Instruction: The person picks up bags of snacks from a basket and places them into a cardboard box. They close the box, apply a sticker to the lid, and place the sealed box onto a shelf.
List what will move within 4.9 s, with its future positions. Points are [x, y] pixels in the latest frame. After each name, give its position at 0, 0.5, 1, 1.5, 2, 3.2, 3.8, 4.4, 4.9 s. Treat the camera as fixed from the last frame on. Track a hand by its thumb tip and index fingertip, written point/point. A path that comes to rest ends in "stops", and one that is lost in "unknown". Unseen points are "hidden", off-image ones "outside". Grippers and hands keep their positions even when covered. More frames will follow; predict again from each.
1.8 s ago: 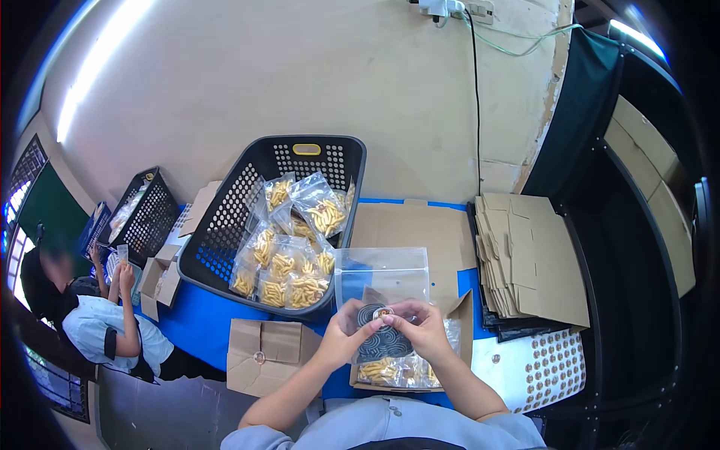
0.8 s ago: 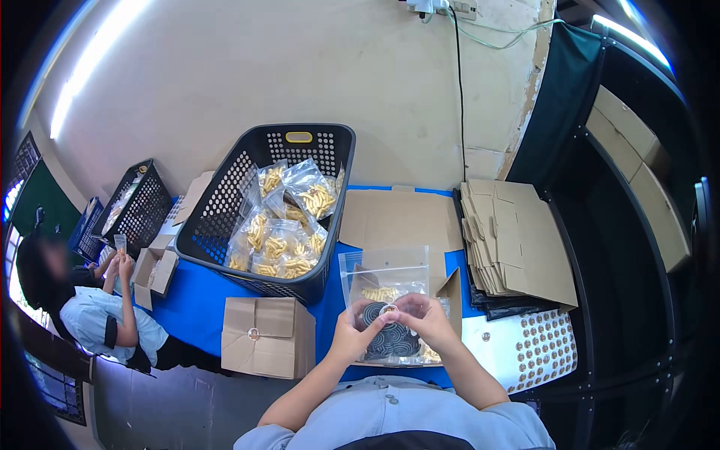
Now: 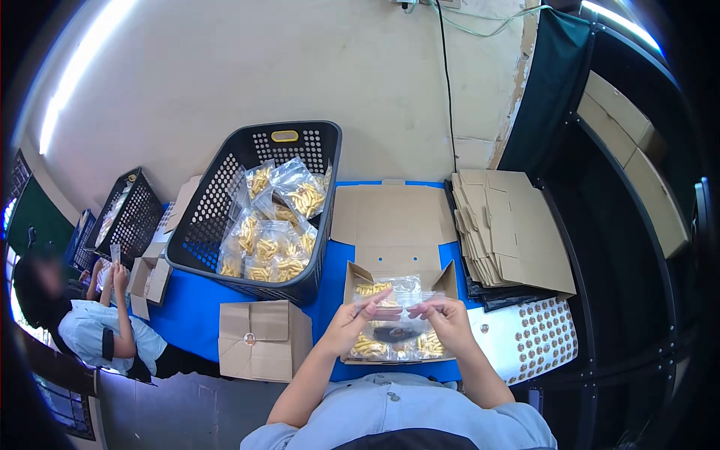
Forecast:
clear bag of dark spiral snacks: [396, 323] [398, 304] [396, 328] [411, 299] [408, 321] [407, 295] [410, 291] [404, 293] [404, 293]
left hand: [376, 306]/[387, 295] [407, 325]/[400, 293] [381, 309]/[391, 293] [402, 322]/[400, 293] [385, 311]/[404, 308] [392, 292]/[380, 278] [384, 277]/[390, 254] [271, 204]/[269, 194] [296, 253]/[321, 229]
right hand: [418, 307]/[413, 312] [395, 320]/[400, 295] [418, 304]/[409, 308] [406, 314]/[399, 295] [421, 297]/[425, 295] [439, 303]/[441, 285] [404, 296]/[407, 279] [292, 181]/[283, 176] [306, 200]/[306, 200]

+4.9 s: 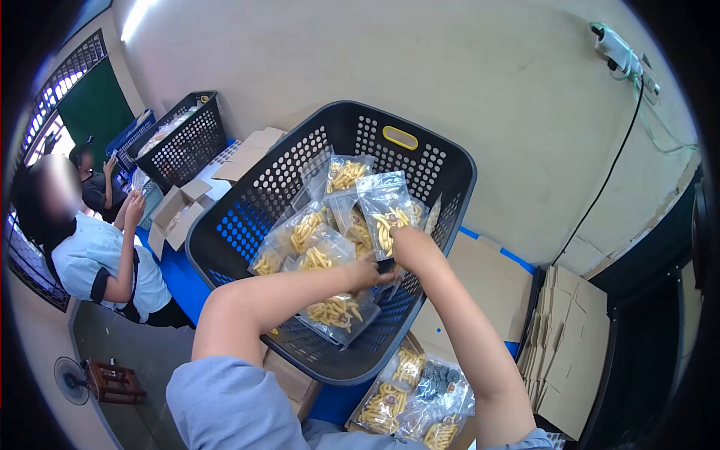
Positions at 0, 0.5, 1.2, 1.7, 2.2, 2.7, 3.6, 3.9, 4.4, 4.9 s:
clear bag of yellow stick snacks: hidden [306, 270] [328, 170] [368, 183] [572, 316] [586, 334] [590, 361] [561, 384] [448, 421] [425, 424]
left hand: [355, 293]/[397, 279] [305, 222]/[304, 219] [298, 170]/[291, 163] [332, 243]/[336, 213] [394, 262]/[385, 263] [395, 282]/[405, 265] [315, 223]/[311, 207] [460, 308]/[453, 285] [428, 447]/[440, 412] [417, 443]/[420, 416]
right hand: [399, 245]/[398, 242] [400, 247]/[396, 244] [391, 226]/[400, 196] [455, 246]/[452, 227] [575, 357]/[584, 334] [589, 368]/[595, 354] [590, 397]/[597, 384] [571, 414]/[576, 399] [473, 444]/[477, 429] [435, 446]/[450, 418]

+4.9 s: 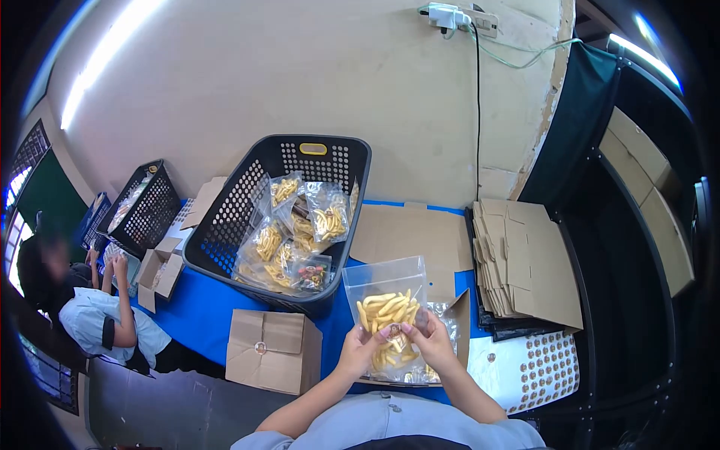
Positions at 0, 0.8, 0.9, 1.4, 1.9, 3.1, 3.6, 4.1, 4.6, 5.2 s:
clear bag of yellow stick snacks: [388, 315] [404, 339] [403, 338] [412, 355] [406, 369] [422, 358] [408, 335] [414, 340] [401, 328] [410, 345]
left hand: [389, 331]/[385, 315] [409, 365]/[396, 325] [408, 359]/[395, 322] [411, 373]/[403, 335] [390, 357]/[404, 345] [380, 356]/[393, 348] [406, 347]/[412, 334] [407, 351]/[413, 338] [398, 342]/[398, 330] [408, 369]/[393, 320]
right hand: [403, 327]/[407, 306] [406, 345]/[410, 330] [407, 344]/[411, 330] [433, 329]/[429, 324] [437, 353]/[418, 343] [455, 329]/[441, 334] [418, 328]/[443, 304] [456, 314]/[442, 311] [409, 342]/[409, 324] [424, 335]/[421, 337]

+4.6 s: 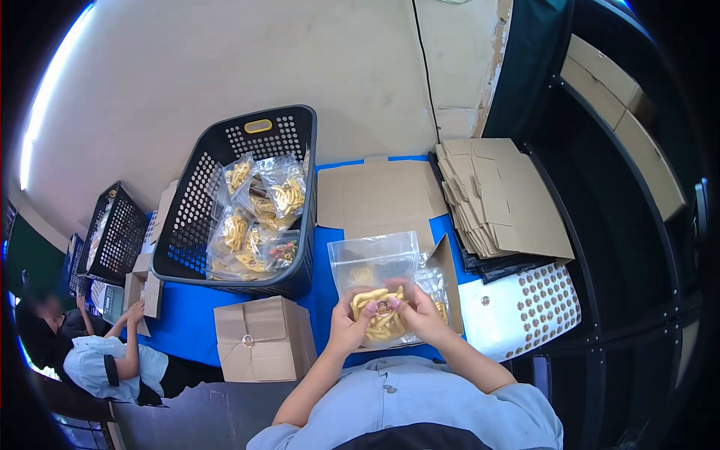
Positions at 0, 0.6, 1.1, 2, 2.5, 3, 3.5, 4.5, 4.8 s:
clear bag of yellow stick snacks: [378, 290] [390, 306] [403, 290] [399, 284] [382, 312] [380, 317] [379, 318] [382, 289] [393, 285]
left hand: [378, 306]/[376, 293] [394, 333]/[367, 284] [381, 311]/[378, 292] [374, 334]/[382, 323] [385, 329]/[363, 298] [389, 349]/[382, 311] [387, 345]/[384, 314] [369, 297]/[358, 286] [372, 296]/[362, 285]
right hand: [390, 303]/[386, 284] [403, 293]/[401, 296] [436, 260]/[422, 254] [414, 289]/[414, 281] [386, 310]/[398, 289] [384, 317]/[391, 293] [385, 316]/[393, 292] [394, 305]/[400, 284] [423, 284]/[438, 267]

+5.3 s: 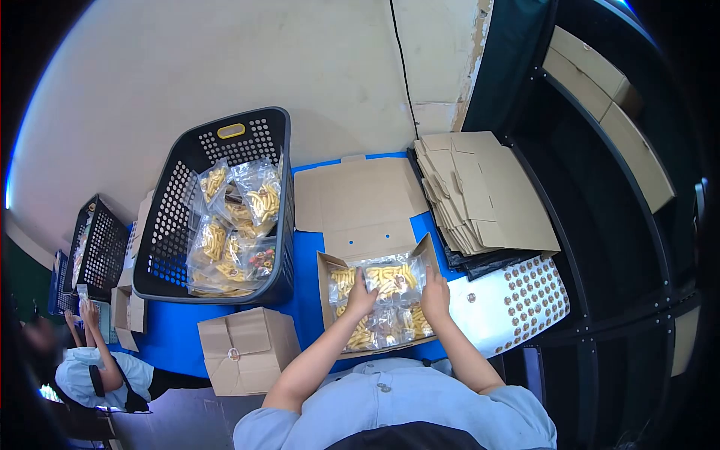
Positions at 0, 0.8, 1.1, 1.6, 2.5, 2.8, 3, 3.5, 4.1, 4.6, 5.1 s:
clear bag of dark spiral snacks: hidden hidden hidden hidden hidden hidden hidden [245, 221] [253, 232] [329, 279] [358, 290]
left hand: [379, 289]/[358, 268] [302, 242]/[307, 208] [234, 203]/[232, 196] [266, 268]/[267, 266] [271, 304]/[273, 302] [274, 303]/[275, 303] unknown
right hand: [428, 290]/[431, 269] [377, 261]/[378, 244] [273, 200]/[263, 189] [243, 223]/[248, 221] [248, 228]/[250, 222] [246, 224]/[254, 220] [246, 223]/[256, 220] [269, 174]/[263, 170] [284, 239]/[277, 206] [358, 291]/[383, 243] [378, 292]/[374, 294]

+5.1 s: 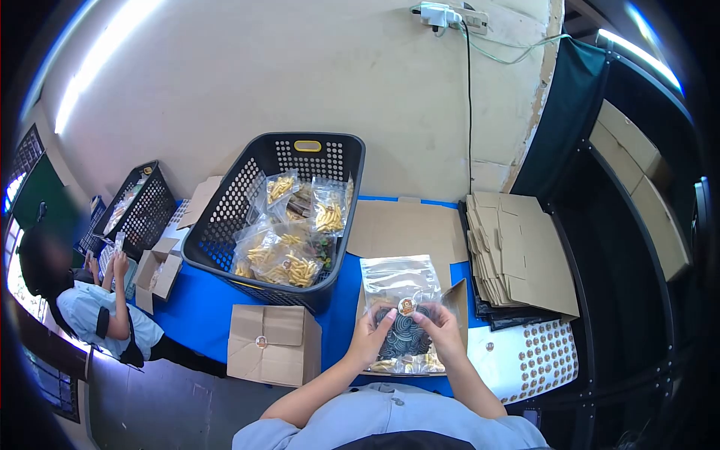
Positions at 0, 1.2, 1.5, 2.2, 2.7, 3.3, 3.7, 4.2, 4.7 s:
clear bag of dark spiral snacks: [403, 306] [412, 330] [412, 334] [421, 319] [412, 316] [408, 317] [407, 324] [429, 307] [399, 308]
left hand: [394, 314]/[399, 310] [417, 351]/[409, 339] [410, 335]/[408, 330] [398, 341]/[401, 301] [401, 326]/[401, 317] [413, 339]/[398, 298] [402, 320]/[410, 312] [363, 304]/[398, 307] [380, 300]/[364, 291]
right hand: [420, 311]/[415, 313] [414, 326]/[416, 319] [424, 324]/[421, 321] [423, 329]/[413, 306] [416, 312]/[419, 299] [405, 330]/[399, 318] [416, 304]/[429, 291] [470, 293]/[453, 291] [429, 315]/[431, 308]

